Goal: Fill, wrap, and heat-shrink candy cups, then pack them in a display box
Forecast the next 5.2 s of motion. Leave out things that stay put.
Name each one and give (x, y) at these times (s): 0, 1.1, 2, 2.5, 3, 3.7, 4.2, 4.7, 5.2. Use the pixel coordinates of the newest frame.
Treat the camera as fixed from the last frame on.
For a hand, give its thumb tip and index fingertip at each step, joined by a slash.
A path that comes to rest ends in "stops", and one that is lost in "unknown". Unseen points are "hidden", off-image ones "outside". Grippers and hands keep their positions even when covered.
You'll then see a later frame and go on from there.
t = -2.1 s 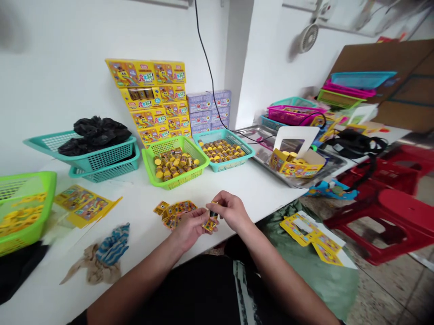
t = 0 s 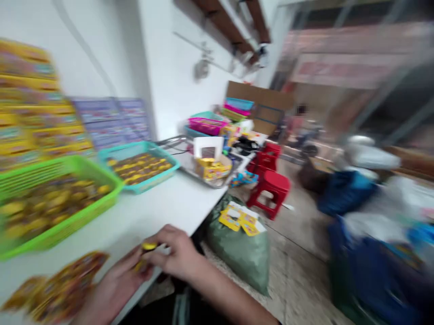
dark candy cup with yellow lid: (147, 252) (135, 254) (130, 244) (128, 248) (126, 247) (126, 247) (124, 249) (125, 250) (130, 247)
yellow printed shrink sleeve: (141, 263) (129, 269) (127, 242) (126, 244) (125, 243) (124, 244) (121, 245) (123, 246) (126, 245)
right hand: (142, 259)/(142, 245) (134, 256)/(136, 248) (132, 255)/(126, 240) (132, 255)/(123, 243) (134, 251)/(123, 248) (136, 252)/(124, 246) (134, 253)/(122, 244) (135, 250)/(128, 249) (136, 247)/(131, 239)

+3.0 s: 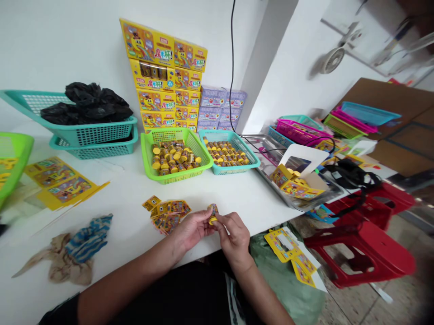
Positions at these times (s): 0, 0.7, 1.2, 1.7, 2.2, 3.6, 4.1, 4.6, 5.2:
dark candy cup with yellow lid: (213, 216) (214, 216) (212, 217) (212, 217) (215, 218) (210, 224) (170, 145) hidden hidden
left hand: (214, 209)/(215, 211) (216, 211)/(215, 215) (214, 209)/(213, 212) (217, 212)/(214, 216) (216, 211)/(213, 214) (217, 206)/(213, 223) (180, 139)/(172, 144) (179, 137)/(174, 136) (156, 205)/(150, 199)

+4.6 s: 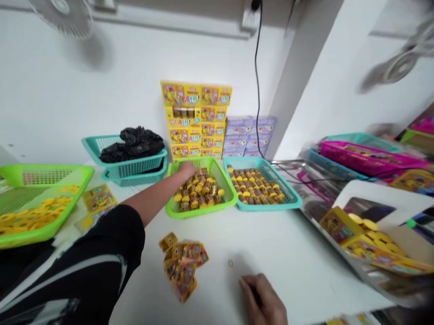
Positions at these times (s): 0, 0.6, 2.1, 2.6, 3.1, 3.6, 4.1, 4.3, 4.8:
bunch of yellow printed shrink sleeves: (183, 265) (183, 265) (186, 271) (181, 278) (175, 275) (173, 270) (171, 268) (179, 272) (180, 274)
left hand: (202, 168)/(198, 167) (173, 245)/(168, 235) (179, 260)/(177, 244) (178, 260)/(179, 245) (177, 255)/(172, 243) (174, 251)/(166, 244) (172, 252)/(165, 248) (179, 275)/(173, 258) (179, 282)/(177, 257)
right hand: (243, 282)/(242, 285) (206, 252)/(207, 248) (202, 256)/(199, 248) (197, 297)/(197, 279) (198, 265)/(201, 265) (182, 283)/(192, 260) (177, 280)/(186, 261) (197, 257)/(197, 249) (184, 271)/(187, 253)

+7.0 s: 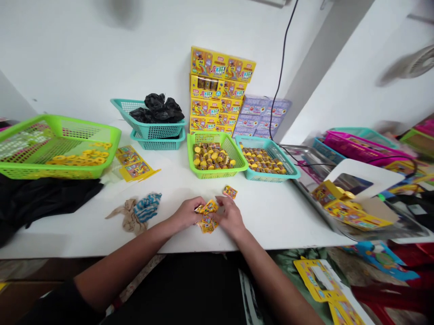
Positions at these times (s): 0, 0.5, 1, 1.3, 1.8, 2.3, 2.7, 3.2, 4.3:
bunch of yellow printed shrink sleeves: (207, 214) (210, 206) (212, 206) (213, 207) (210, 203) stops
left hand: (207, 217)/(206, 211) (210, 210)/(209, 200) (219, 211)/(213, 207) (220, 211)/(217, 205) (214, 206)/(211, 204) (214, 210)/(215, 206) (213, 206)/(214, 205) (212, 204)/(211, 206) (213, 206)/(211, 203)
right hand: (211, 214)/(214, 199) (214, 206)/(212, 205) (217, 205)/(221, 195) (223, 194)/(217, 189) (215, 195)/(214, 190) (210, 199)/(211, 195) (217, 200)/(214, 199) (208, 202)/(209, 198) (218, 194)/(214, 196)

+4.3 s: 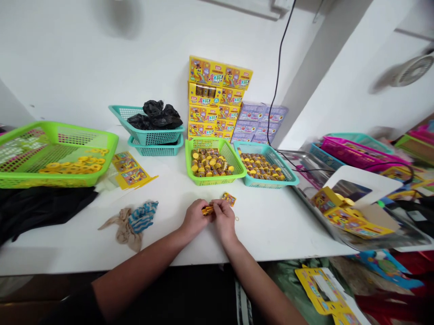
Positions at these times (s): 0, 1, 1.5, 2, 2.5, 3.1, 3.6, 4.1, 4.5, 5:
bunch of yellow printed shrink sleeves: (208, 210) (209, 212) (209, 210) (210, 213) (209, 215) (206, 217) (209, 212) (216, 223) (219, 220) (215, 213)
left hand: (211, 215)/(209, 212) (211, 215)/(209, 213) (210, 214)/(206, 213) (211, 218)/(208, 213) (212, 221)/(208, 210) (213, 218)/(206, 214) (213, 217)/(207, 214) (214, 231)/(215, 220) (221, 232)/(218, 212) (221, 221)/(216, 212)
right hand: (216, 202)/(213, 204) (214, 203)/(213, 206) (215, 201)/(215, 204) (217, 204)/(216, 207) (214, 200)/(210, 202) (208, 208)/(208, 210) (216, 219)/(209, 211) (216, 229)/(215, 219) (223, 225)/(221, 220) (223, 209)/(222, 202)

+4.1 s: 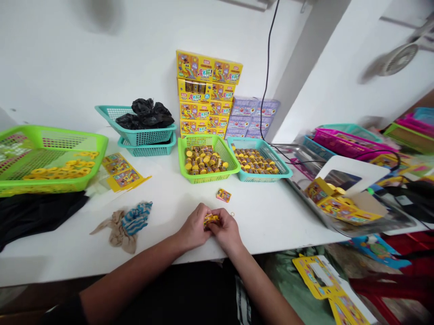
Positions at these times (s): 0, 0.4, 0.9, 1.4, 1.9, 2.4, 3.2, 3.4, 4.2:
bunch of yellow printed shrink sleeves: (212, 219) (214, 217) (209, 209) (211, 210) (210, 209) (214, 210) (213, 210) (207, 210) (202, 205)
left hand: (209, 227)/(210, 217) (216, 228)/(213, 208) (217, 217)/(212, 208) (215, 213)/(210, 213) (214, 213)/(210, 214) (213, 212)/(211, 211) (214, 214)/(211, 212) (215, 215)/(209, 215) (210, 203)/(203, 205)
right hand: (212, 225)/(210, 215) (218, 221)/(216, 216) (217, 206)/(216, 198) (217, 201)/(215, 201) (215, 207)/(213, 209) (221, 209)/(223, 212) (226, 211)/(222, 216) (217, 210)/(213, 213) (235, 203)/(237, 205)

